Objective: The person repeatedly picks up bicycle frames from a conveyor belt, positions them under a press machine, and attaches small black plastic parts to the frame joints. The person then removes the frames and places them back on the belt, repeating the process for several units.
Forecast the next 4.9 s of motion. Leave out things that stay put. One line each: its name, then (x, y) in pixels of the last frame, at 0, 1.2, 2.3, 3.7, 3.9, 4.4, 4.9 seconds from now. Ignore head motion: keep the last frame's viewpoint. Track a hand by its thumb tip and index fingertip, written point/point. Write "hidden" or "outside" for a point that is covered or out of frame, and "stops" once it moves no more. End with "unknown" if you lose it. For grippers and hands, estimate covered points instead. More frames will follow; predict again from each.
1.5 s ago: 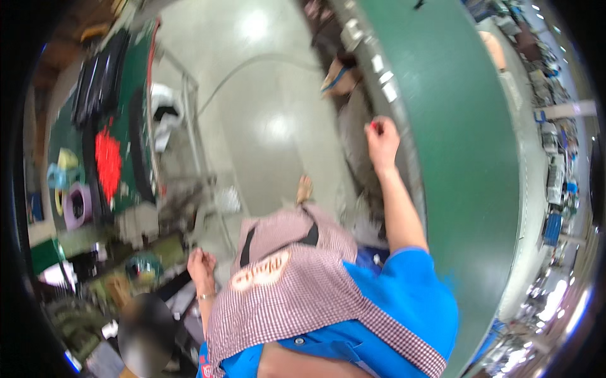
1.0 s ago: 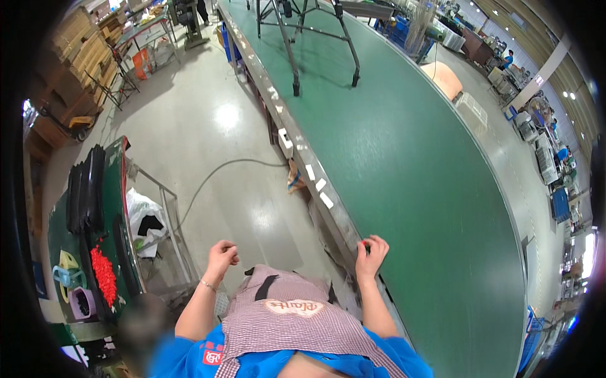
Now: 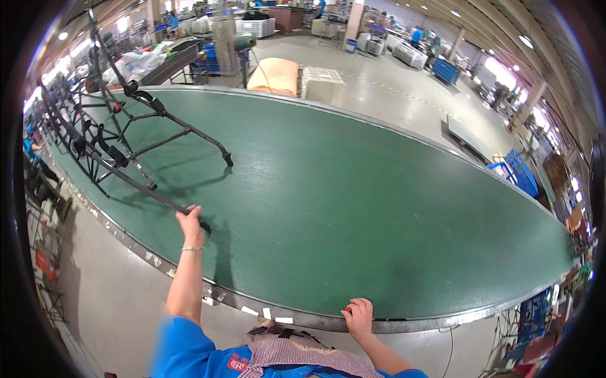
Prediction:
black tubular stroller frame: (123, 128) (303, 198) (392, 244) hidden hidden hidden hidden
left hand: (198, 208)/(186, 206) (164, 184)/(157, 166) (216, 125)/(235, 115) (501, 377)/(497, 377) outside outside outside
right hand: (343, 312)/(349, 308) (445, 280)/(439, 286) outside unknown

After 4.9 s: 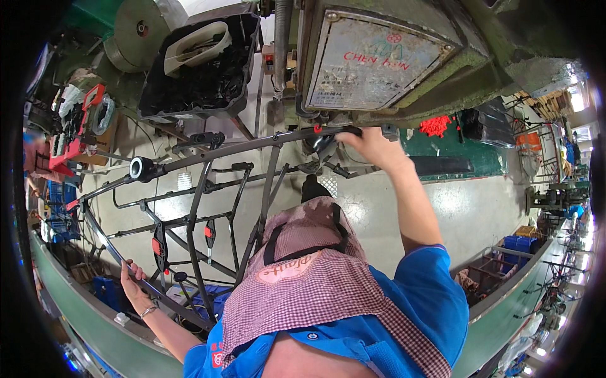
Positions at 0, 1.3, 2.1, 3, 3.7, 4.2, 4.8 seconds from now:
black tubular stroller frame: (210, 210) (192, 217) (162, 256) (139, 223) (93, 224) (100, 205) (105, 196)
long black plastic strap: (324, 146) hidden hidden hidden (76, 208) (47, 199) (63, 158)
left hand: (122, 260)/(129, 261) (131, 261)/(137, 265) (119, 288)/(121, 294) (88, 208)/(75, 201) (74, 213)/(74, 205) (47, 205)/(45, 203) (61, 159)/(61, 151)
right hand: (341, 133)/(351, 109) (274, 205)/(272, 200) (254, 228)/(249, 224) (118, 206)/(122, 209) (94, 203)/(89, 201) (168, 194)/(170, 202) (175, 209)/(180, 219)

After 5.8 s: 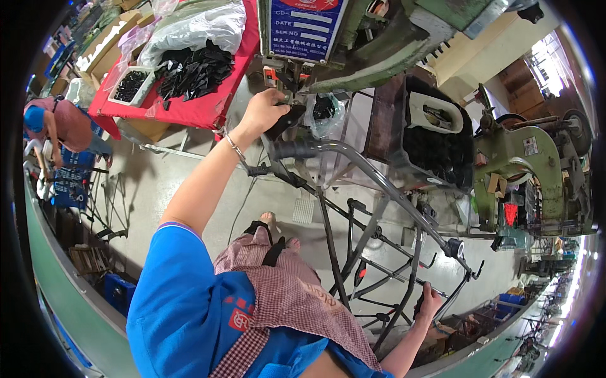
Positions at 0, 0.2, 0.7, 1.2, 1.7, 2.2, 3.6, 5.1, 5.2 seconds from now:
black tubular stroller frame: (374, 241) (354, 215) (287, 125) (291, 122) (295, 121) (310, 126) hidden (125, 217) (125, 217)
long black plastic strap: (287, 118) (290, 119) (275, 120) (280, 125) (280, 127) (282, 123) hidden hidden hidden
left hand: (285, 107)/(284, 103) (288, 109)/(284, 112) (254, 99)/(257, 93) (256, 116)/(260, 100) (255, 117)/(260, 101) (258, 111)/(261, 94) unknown
right hand: (427, 284)/(423, 293) (425, 280)/(420, 288) (423, 260)/(420, 274) (417, 261)/(415, 276) (418, 259)/(414, 271) (414, 268)/(411, 282) (274, 321)/(281, 322) (300, 229)/(305, 221) (308, 217)/(313, 209)

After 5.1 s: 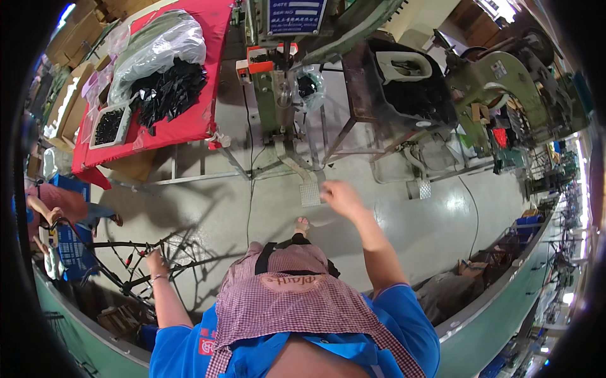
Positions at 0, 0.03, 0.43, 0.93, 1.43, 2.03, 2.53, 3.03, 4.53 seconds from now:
black tubular stroller frame: (142, 260) (142, 259) (101, 221) stops
small black triangular plastic piece: (151, 130) (151, 130) (151, 130) (151, 130) (151, 130) (147, 132) (180, 137) (194, 146) (234, 145)
left hand: (152, 255)/(152, 256) (164, 248)/(163, 248) (229, 232)/(223, 228) (181, 184)/(179, 183) (152, 138)/(145, 136) (148, 138)/(148, 139) (180, 143)/(183, 143) (194, 152)/(197, 153) (233, 151)/(241, 146)
right hand: (318, 202)/(320, 193) (322, 188)/(323, 179) (302, 98)/(305, 91) (317, 96)/(318, 94) (314, 96)/(317, 93) (318, 86)/(320, 83) (317, 86)/(317, 85) (299, 88)/(304, 93) (321, 79)/(310, 80)

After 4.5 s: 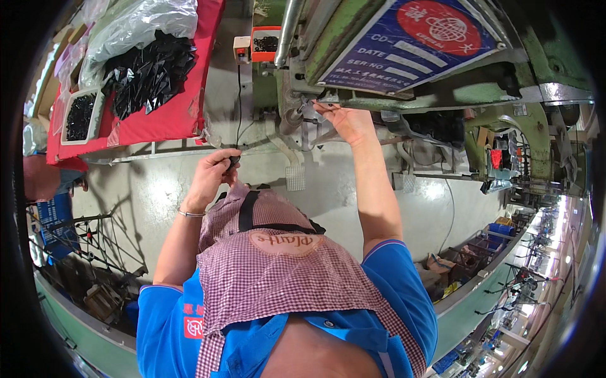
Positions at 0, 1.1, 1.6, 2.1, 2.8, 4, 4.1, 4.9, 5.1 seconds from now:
long black plastic strap: hidden hidden hidden hidden hidden (482, 185) (487, 186) (489, 210) (477, 208)
left hand: (228, 160)/(238, 155) (274, 107)/(279, 105) (359, 154)/(355, 158) (428, 110)/(427, 106) (440, 110)/(443, 112) (485, 193)/(486, 191) (486, 193)/(486, 192) (488, 201)/(489, 198) (491, 195)/(490, 193)
right hand: (345, 88)/(331, 84) (359, 145)/(356, 145) (404, 198)/(402, 198) (437, 220)/(436, 219) (498, 183)/(497, 182) (487, 188)/(490, 186) (493, 189)/(495, 188) (500, 206)/(503, 201) (487, 205)/(488, 201)

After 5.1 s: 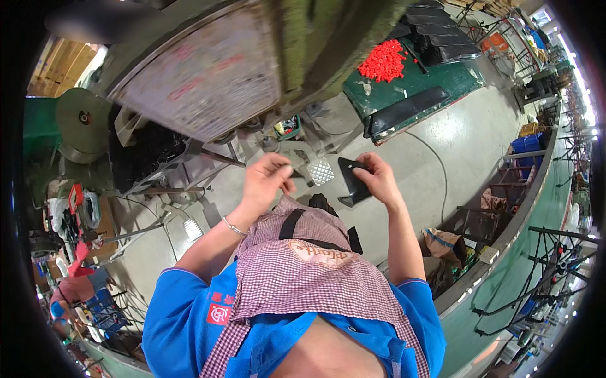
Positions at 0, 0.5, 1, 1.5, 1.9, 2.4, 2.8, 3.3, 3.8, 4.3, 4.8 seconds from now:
black tubular stroller frame: (535, 279) (535, 279) (535, 279) (535, 279) (535, 279) (535, 279) (535, 279) (535, 279) (522, 323) (515, 305) (507, 340)
long black plastic strap: (354, 181) (299, 179) (271, 157) (272, 164) (265, 160) (278, 158) (278, 158) hidden hidden hidden hidden
small black triangular plastic piece: (295, 174) (271, 138) hidden hidden hidden hidden hidden hidden hidden hidden hidden
small red plastic clip: hidden hidden hidden hidden hidden (430, 177) (435, 279) hidden hidden hidden outside
left hand: (289, 167)/(289, 163) (266, 131)/(264, 132) (256, 134)/(260, 126) (245, 150)/(244, 139) (242, 151)/(238, 147) (251, 175)/(253, 180) (340, 192)/(337, 197) (440, 242)/(433, 245) (513, 241)/(508, 240) (566, 253)/(564, 253) (567, 283)/(563, 287)
right hand: (356, 171)/(359, 161) (295, 167)/(293, 154) (273, 139)/(275, 131) (391, 81)/(399, 79) (396, 76)/(396, 76) (428, 177)/(428, 176) (436, 276)/(437, 276) (427, 349)/(426, 346) (431, 348)/(431, 345) (431, 348)/(430, 344) outside

